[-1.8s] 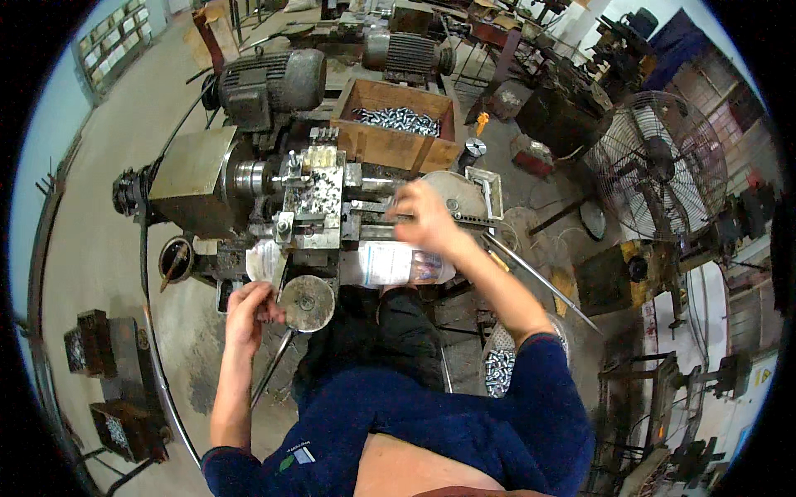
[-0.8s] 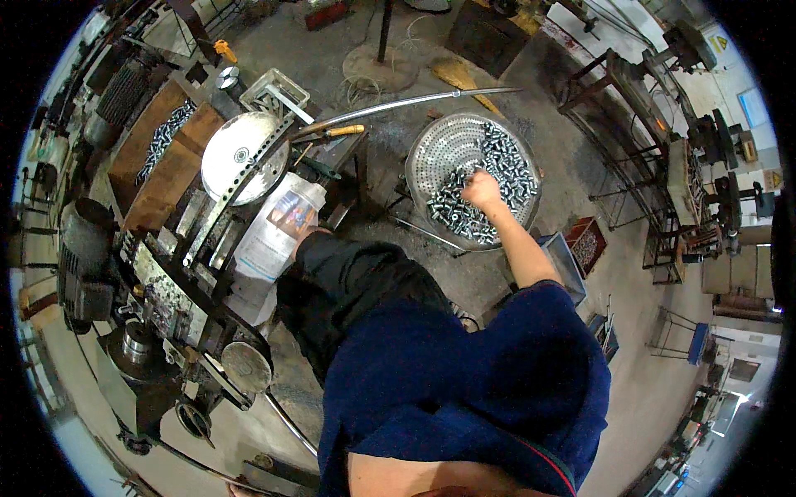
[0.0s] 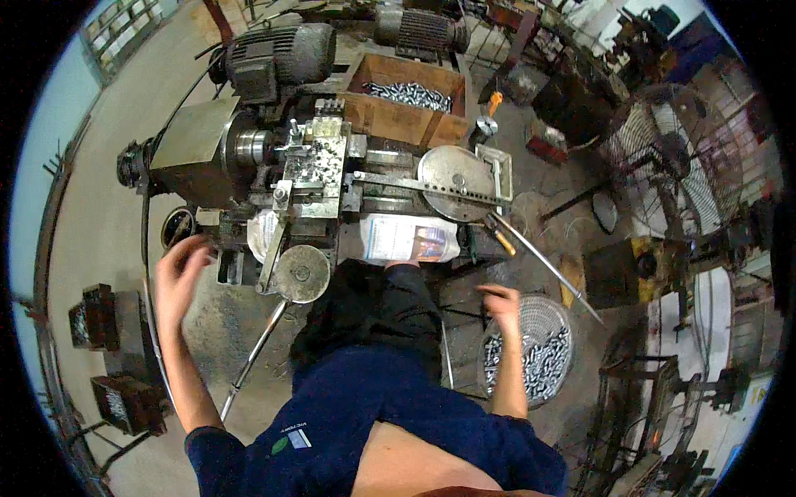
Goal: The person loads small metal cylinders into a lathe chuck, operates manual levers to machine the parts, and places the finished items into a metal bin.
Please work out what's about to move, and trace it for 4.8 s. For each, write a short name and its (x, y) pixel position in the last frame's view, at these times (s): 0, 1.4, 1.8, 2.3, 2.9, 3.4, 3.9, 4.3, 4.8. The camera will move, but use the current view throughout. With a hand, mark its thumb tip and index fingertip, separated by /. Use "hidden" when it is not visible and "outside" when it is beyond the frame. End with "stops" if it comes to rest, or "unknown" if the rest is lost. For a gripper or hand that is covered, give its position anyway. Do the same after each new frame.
long curved metal lever: (146, 276) (146, 276) (141, 278) (135, 271) (116, 264) (124, 263) stops
long steel lever with perforated link and disc: (545, 263) (545, 263) (545, 263) (545, 263) (545, 263) (554, 272) (521, 286) (483, 303) (525, 281)
thin dark metal tool: (488, 292) hidden hidden hidden (359, 169) hidden hidden hidden hidden
small metal cylinder: (480, 288) (273, 143) stops
left hand: (200, 250)/(202, 240) (154, 323)/(142, 311) (171, 321)/(162, 328) (156, 332)/(148, 327) (136, 281)/(129, 274) (211, 271)/(209, 266) (227, 316)/(226, 308) (274, 341)/(273, 334) (272, 350)/(274, 338)
right hand: (486, 300)/(481, 290) (289, 163)/(291, 152) (289, 162)/(291, 151) (288, 163)/(291, 152) (363, 182)/(355, 160) (523, 261)/(530, 245) (526, 318)/(535, 316) (477, 348)/(482, 345) (538, 308)/(545, 311)

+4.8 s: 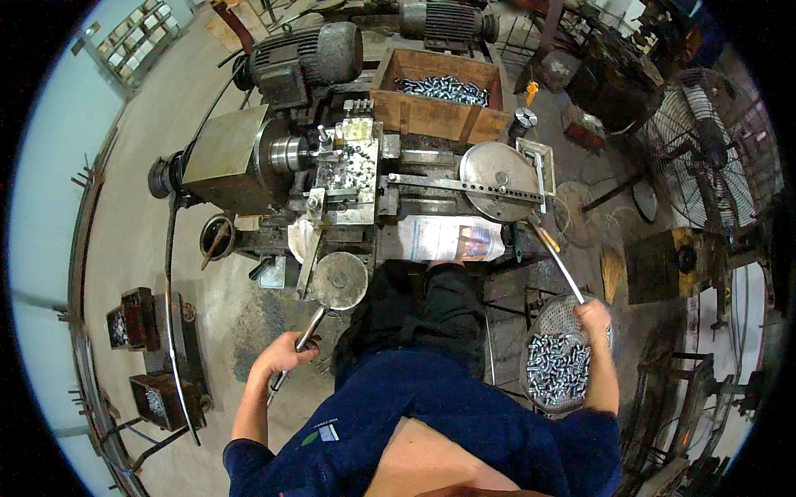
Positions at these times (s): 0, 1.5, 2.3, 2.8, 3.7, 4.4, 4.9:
long curved metal lever: (168, 283) (168, 283) (172, 291) (179, 289) (201, 272) (193, 272) hidden
long steel lever with perforated link and disc: (568, 280) (601, 260) stops
small metal cylinder: (310, 153) (310, 153) (303, 149) (424, 86) hidden hidden hidden
small metal cylinder: hidden hidden hidden hidden hidden (554, 335) (485, 241)
left hand: (315, 354)/(316, 341) (267, 279)/(260, 277) (209, 315)/(198, 323) (205, 304)/(203, 308) (204, 298)/(204, 293) (214, 288)/(213, 280) (260, 243)/(260, 219)
right hand: (581, 308)/(588, 310) (482, 229)/(483, 202) (316, 171)/(316, 161) (426, 117)/(427, 100) (571, 360)/(574, 359) (556, 338)/(561, 337) (471, 269)/(469, 253)

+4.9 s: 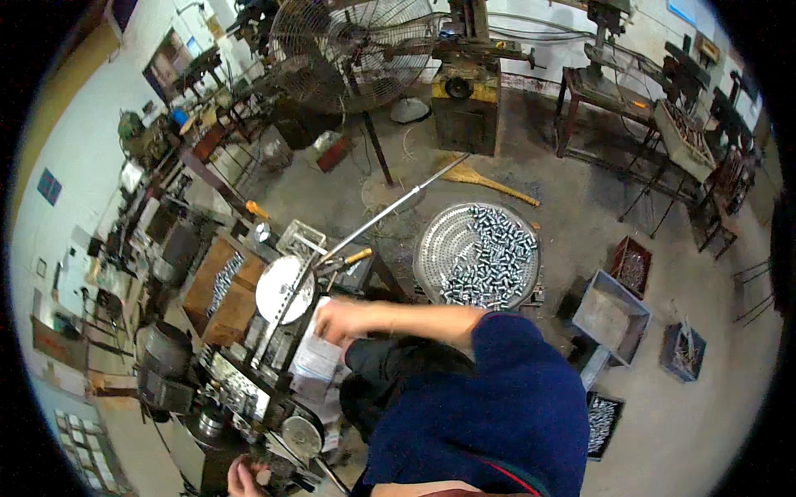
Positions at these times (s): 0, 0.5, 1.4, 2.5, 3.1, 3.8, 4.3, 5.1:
long steel lever with perforated link and disc: (396, 205) (396, 205) (396, 205) hidden hidden (358, 229) (381, 195) (396, 289)
steel lever with round hub: (333, 478) (333, 478) (333, 478) (333, 478) (333, 478) (333, 478) (333, 478) (347, 493)
lathe tool carriage: (239, 385) (239, 385) (239, 385) (239, 385) (239, 385) (262, 362) (265, 320) (237, 393)
small metal cylinder: (318, 322) (263, 416) (288, 437) (214, 399) (213, 408) stops
left hand: (241, 467)/(235, 459) (259, 421)/(266, 405) (292, 445)/(288, 443) outside outside (305, 491)/(302, 489) (339, 482)/(329, 476) (358, 476)/(353, 473)
right hand: (333, 342)/(324, 338) (293, 423)/(274, 423) (311, 429)/(301, 429) (229, 399)/(222, 397) (223, 402)/(211, 405) (356, 246)/(346, 235) (405, 200)/(404, 189) (431, 305)/(433, 292)

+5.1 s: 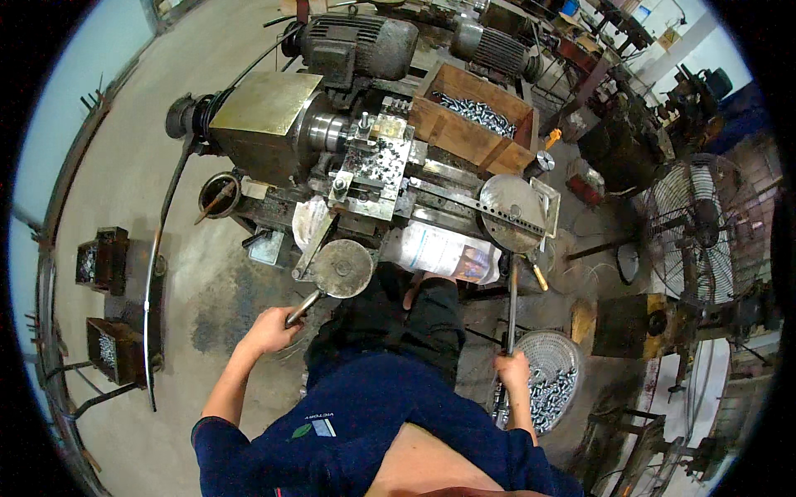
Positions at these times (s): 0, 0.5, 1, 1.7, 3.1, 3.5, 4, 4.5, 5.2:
long curved metal lever: (155, 246) (155, 246) (155, 246) (155, 246) (180, 228) (171, 221) (172, 216) (175, 239) (175, 239)
long steel lever with perforated link and disc: (511, 323) (578, 290) (580, 301) stops
thin dark metal tool: hidden hidden (479, 330) (504, 258) (444, 176) (495, 338) (517, 343) (539, 347) (462, 301)
small metal cylinder: hidden hidden hidden hidden hidden hidden (522, 370) (535, 347) (358, 253)
left hand: (300, 329)/(300, 320) (310, 332)/(311, 323) (250, 249)/(239, 242) (262, 255)/(251, 251) (188, 265)/(188, 268) (183, 257)/(185, 269) (182, 258)/(184, 268) (187, 273)/(179, 249) (355, 242)/(351, 264)
right hand: (500, 361)/(510, 358) (577, 298)/(586, 296) (488, 338)/(495, 325) (499, 265)/(502, 246) (450, 195)/(445, 166) (494, 348)/(501, 340) (523, 372)/(528, 374) (531, 350)/(536, 342) (373, 300)/(359, 274)

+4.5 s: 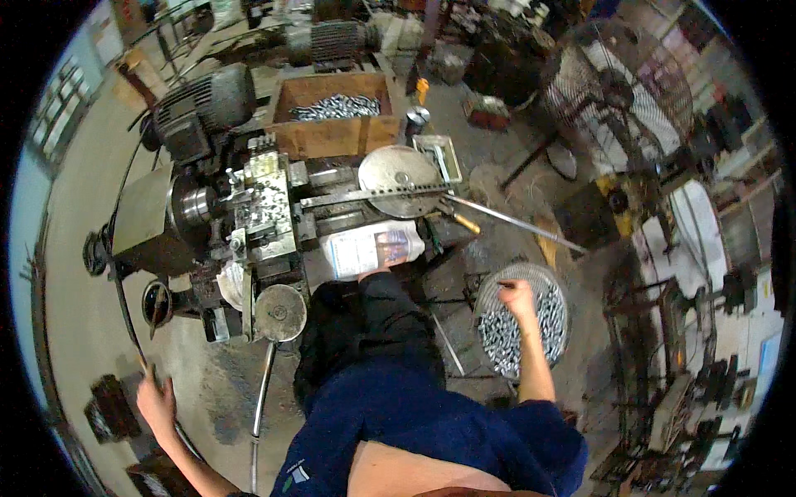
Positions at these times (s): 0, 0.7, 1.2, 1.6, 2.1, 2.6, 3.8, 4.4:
long curved metal lever: (139, 354) (139, 354) (139, 354) (139, 354) (141, 358) (113, 354) (124, 366) (124, 366)
long steel lever with perforated link and disc: (516, 222) (516, 222) (516, 222) (516, 222) (516, 222) (516, 222) (476, 273) (478, 274)
thin dark metal tool: (505, 285) (393, 285) (251, 280) hidden hidden hidden hidden hidden
small metal cylinder: (502, 286) (283, 289) (254, 252) (235, 186) (239, 184) (235, 188) (225, 197) (225, 197)
left hand: (165, 382)/(148, 365) (260, 288)/(270, 306) (230, 306)/(227, 291) (150, 395)/(142, 387) (177, 394)/(169, 397) (129, 382)/(120, 377) (282, 383)/(273, 373) (274, 380)/(269, 374)
right hand: (499, 291)/(500, 282) (302, 329)/(277, 313) (264, 288)/(246, 277) (236, 214)/(236, 201) (240, 213)/(235, 202) (237, 214)/(220, 200) (487, 306)/(494, 298) (488, 306)/(498, 301)

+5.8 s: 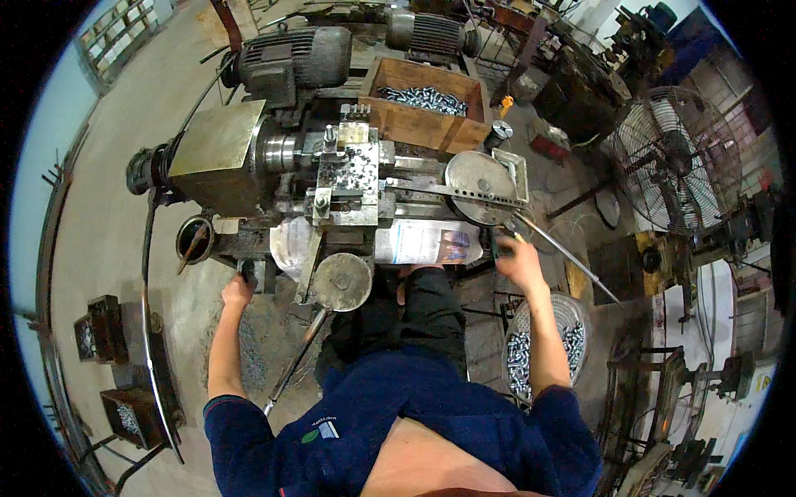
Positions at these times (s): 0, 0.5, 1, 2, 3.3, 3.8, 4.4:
long curved metal lever: (144, 292) (144, 292) (169, 287) (168, 290) (181, 301) stops
thin dark metal tool: (502, 247) hidden hidden hidden hidden hidden (357, 280)
small metal cylinder: hidden hidden hidden (547, 347) (389, 258) (347, 260) (336, 261)
left hand: (252, 284)/(240, 281) (126, 298)/(122, 298) (187, 320)/(181, 327) (177, 320)/(179, 329) (315, 247)/(314, 234) (342, 257)/(327, 276) (328, 269)/(325, 262)
right hand: (502, 260)/(501, 240) (311, 178)/(309, 166) (326, 165)/(327, 154) (549, 346)/(551, 350) (386, 311)/(383, 285) (354, 309)/(361, 299) (360, 290)/(350, 276)

